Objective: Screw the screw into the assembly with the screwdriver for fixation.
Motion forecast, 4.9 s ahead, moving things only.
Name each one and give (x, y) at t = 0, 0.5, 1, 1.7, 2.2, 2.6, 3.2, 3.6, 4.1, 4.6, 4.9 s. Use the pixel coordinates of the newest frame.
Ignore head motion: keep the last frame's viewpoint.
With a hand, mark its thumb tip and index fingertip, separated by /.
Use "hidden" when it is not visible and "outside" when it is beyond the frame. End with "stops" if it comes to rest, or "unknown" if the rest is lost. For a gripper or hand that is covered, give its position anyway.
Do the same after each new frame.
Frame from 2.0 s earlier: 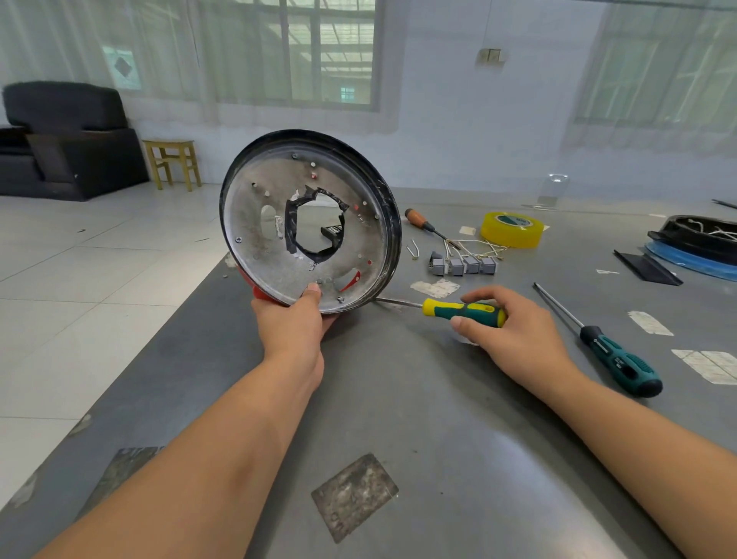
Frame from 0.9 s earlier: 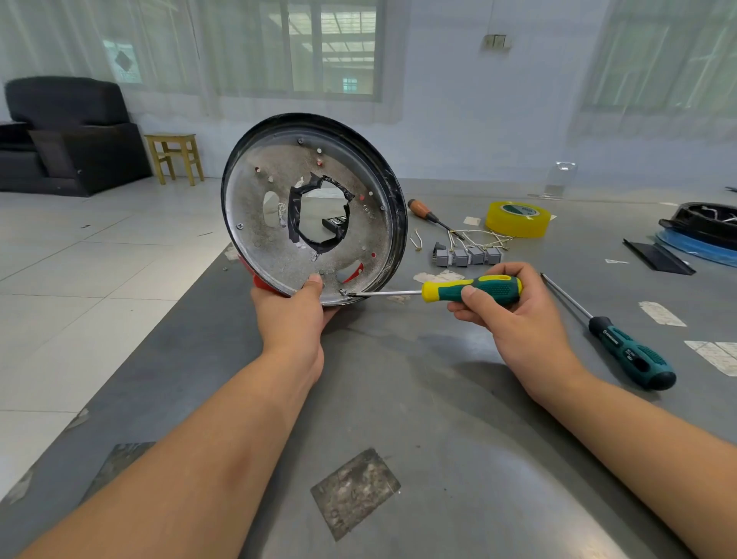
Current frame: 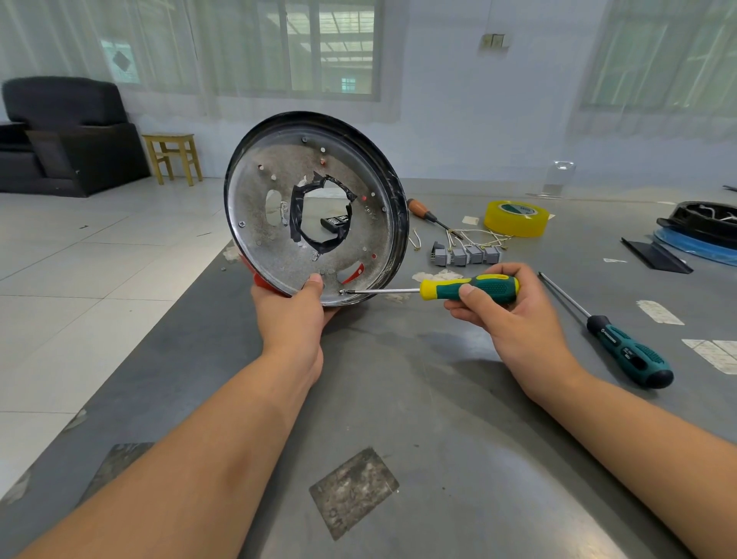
red ring and black metal pan assembly: (316, 209) (322, 209) (331, 213) (329, 216) (323, 215) (321, 215) (320, 215) (320, 215) stops
yellow and green screwdriver: (449, 289) (444, 289) (434, 294) (434, 303) (431, 304) (430, 301) stops
right hand: (464, 285)/(481, 271) (454, 290)/(479, 272) (444, 303)/(463, 272) (445, 306)/(456, 294) (462, 286)/(465, 302) (460, 288)/(471, 303) (452, 303)/(466, 288) (454, 303)/(468, 289) (455, 303)/(466, 296) (462, 279)/(463, 304) (456, 296)/(466, 289)

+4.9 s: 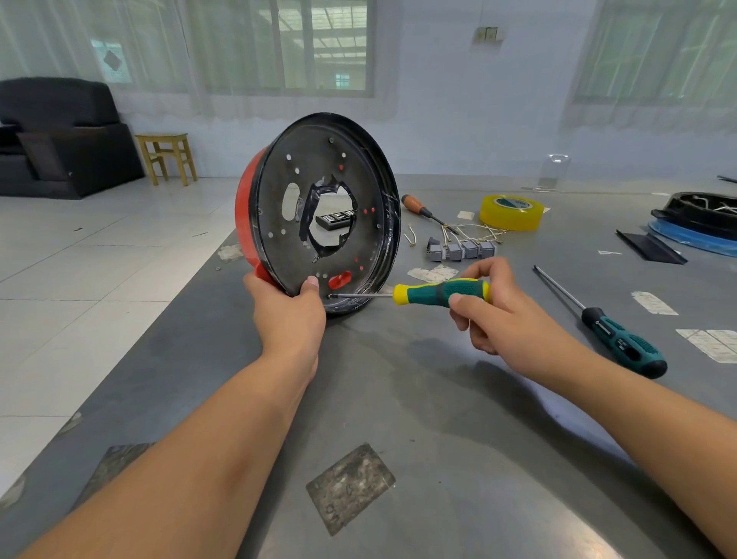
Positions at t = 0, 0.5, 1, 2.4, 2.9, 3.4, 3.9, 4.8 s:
red ring and black metal pan assembly: (319, 213) (320, 214) (322, 215) (330, 216) (337, 217) (343, 218) (347, 217) (339, 216)
yellow and green screwdriver: (423, 294) (421, 295) (421, 295) (421, 299) (431, 311) (435, 327) (432, 334) (500, 293)
left hand: (308, 276)/(281, 270) (309, 276)/(281, 269) (309, 276)/(283, 271) (314, 276)/(287, 270) (320, 278)/(294, 271) (322, 279)/(295, 271) (325, 279)/(301, 269) (318, 278)/(292, 268)
right hand: (450, 291)/(460, 284) (452, 286)/(458, 290) (447, 280)/(453, 297) (436, 303)/(456, 294) (440, 321)/(456, 304) (423, 346)/(437, 318) (418, 325)/(416, 351) (493, 292)/(516, 303)

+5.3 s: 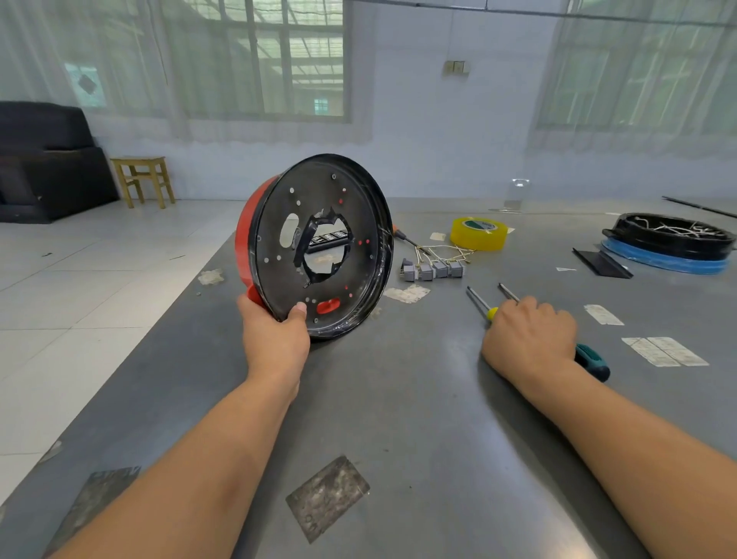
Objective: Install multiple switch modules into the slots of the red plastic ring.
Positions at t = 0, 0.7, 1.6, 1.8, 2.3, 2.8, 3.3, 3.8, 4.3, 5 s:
red ring and black metal pan assembly: (316, 246) (387, 278) (376, 326) (369, 328) (366, 328) (314, 316) (298, 306) (300, 307) (299, 312) (313, 309)
yellow and green screwdriver: (493, 315) hidden (511, 327) stops
gray rocker switch module: (410, 273) (410, 273) (410, 273) (410, 273) (410, 273) (410, 273) (410, 273) (403, 276) (401, 314) (378, 329)
left hand: (299, 300)/(271, 286) (312, 308)/(311, 269) (299, 294)/(316, 281) (307, 297)/(318, 287) (335, 286)/(352, 281) (373, 320)/(363, 317) (349, 314)/(333, 323) (350, 314)/(334, 322) (345, 322)/(342, 307) (361, 339)/(360, 317)
right hand: (502, 321)/(511, 317) (503, 263)/(436, 291) (460, 280)/(437, 322) (449, 292)/(439, 331) (432, 297)/(421, 302) (417, 317)/(416, 304) (412, 278)/(411, 266) (404, 284)/(400, 275) (395, 324)/(398, 296) (370, 341)/(367, 310)

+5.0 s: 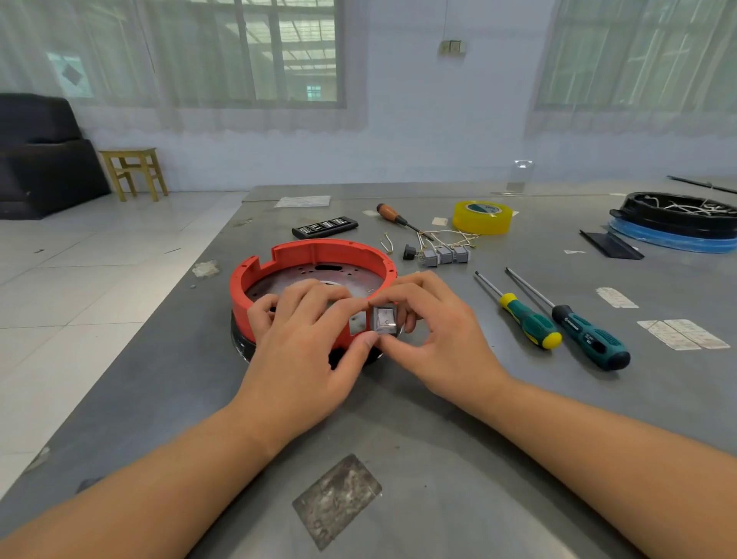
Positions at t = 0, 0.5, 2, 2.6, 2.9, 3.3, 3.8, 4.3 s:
gray rocker switch module: (385, 319) (369, 324) (363, 323) (358, 325) (340, 330) (325, 328) stops
left hand: (367, 330)/(365, 307) (360, 339)/(362, 309) (364, 330)/(343, 312) (355, 329)/(337, 319) (326, 340)/(322, 314) (311, 329)/(303, 324) (309, 327)/(300, 326) (311, 322)/(300, 326)
right hand: (377, 331)/(373, 299) (378, 335)/(377, 303) (373, 324)/(375, 313) (367, 317)/(362, 294) (357, 327)/(353, 299) (341, 329)/(343, 302) (338, 326)/(339, 304) (338, 318)/(342, 304)

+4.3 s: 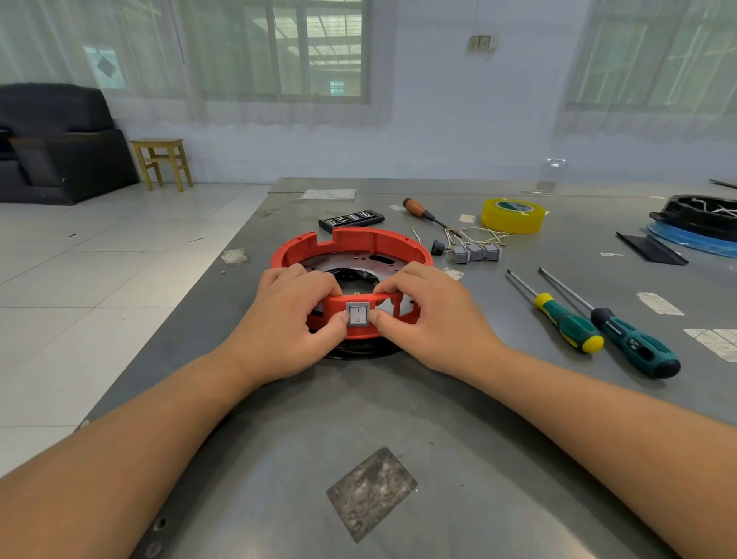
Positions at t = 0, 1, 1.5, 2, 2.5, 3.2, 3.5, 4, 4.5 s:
gray rocker switch module: (459, 255) hidden hidden (448, 296) (438, 306) (398, 312) (389, 318) (385, 320) (381, 313)
left hand: (344, 312)/(332, 316) (354, 308)/(356, 291) (358, 305)/(358, 293) (355, 308)/(355, 295) (352, 306)/(352, 292) (377, 312)/(376, 296) (380, 314)/(380, 300) (375, 312)/(377, 301) (374, 311)/(375, 298)
right hand: (371, 309)/(374, 295) (457, 281)/(452, 258) (457, 268)/(453, 243) (445, 298)/(445, 286) (432, 314)/(431, 283) (394, 327)/(394, 295) (385, 332)/(391, 297) (380, 337)/(385, 299) (389, 318)/(389, 297)

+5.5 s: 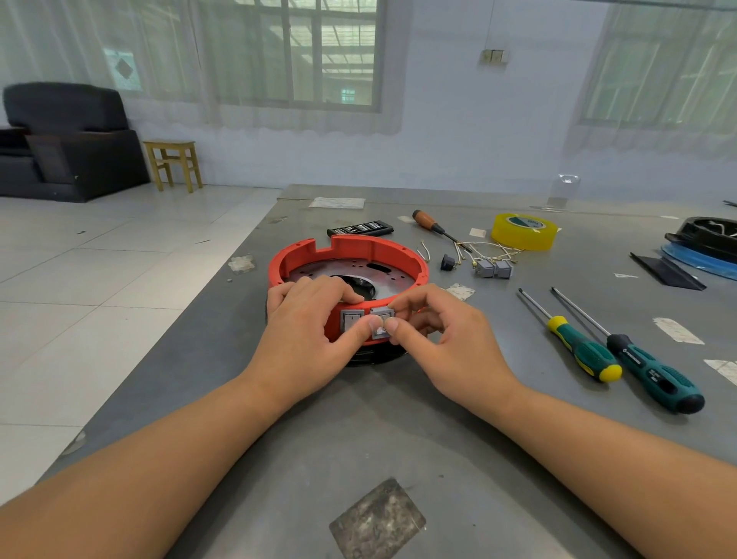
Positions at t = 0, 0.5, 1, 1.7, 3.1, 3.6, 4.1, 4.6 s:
gray rocker switch module: (351, 320) (346, 314) (345, 315) (345, 315) (341, 313) (333, 314) hidden hidden
gray rocker switch module: (382, 322) (374, 316) (375, 320) (371, 316) (367, 311) (359, 313) (359, 312) hidden
gray rocker switch module: (486, 269) (486, 269) (486, 269) (486, 269) (474, 270) (437, 329) (420, 332) (399, 322)
left hand: (376, 315)/(364, 304) (369, 310)/(356, 299) (363, 322)/(353, 302) (361, 315)/(354, 302) (367, 309)/(361, 293) (359, 310)/(353, 296) (372, 316)/(365, 298) (386, 330)/(381, 304)
right hand: (388, 322)/(391, 310) (386, 308)/(387, 283) (388, 319)/(383, 295) (385, 313)/(385, 296) (460, 291)/(454, 282) (420, 335)/(424, 310) (397, 344)/(404, 305) (398, 331)/(395, 304)

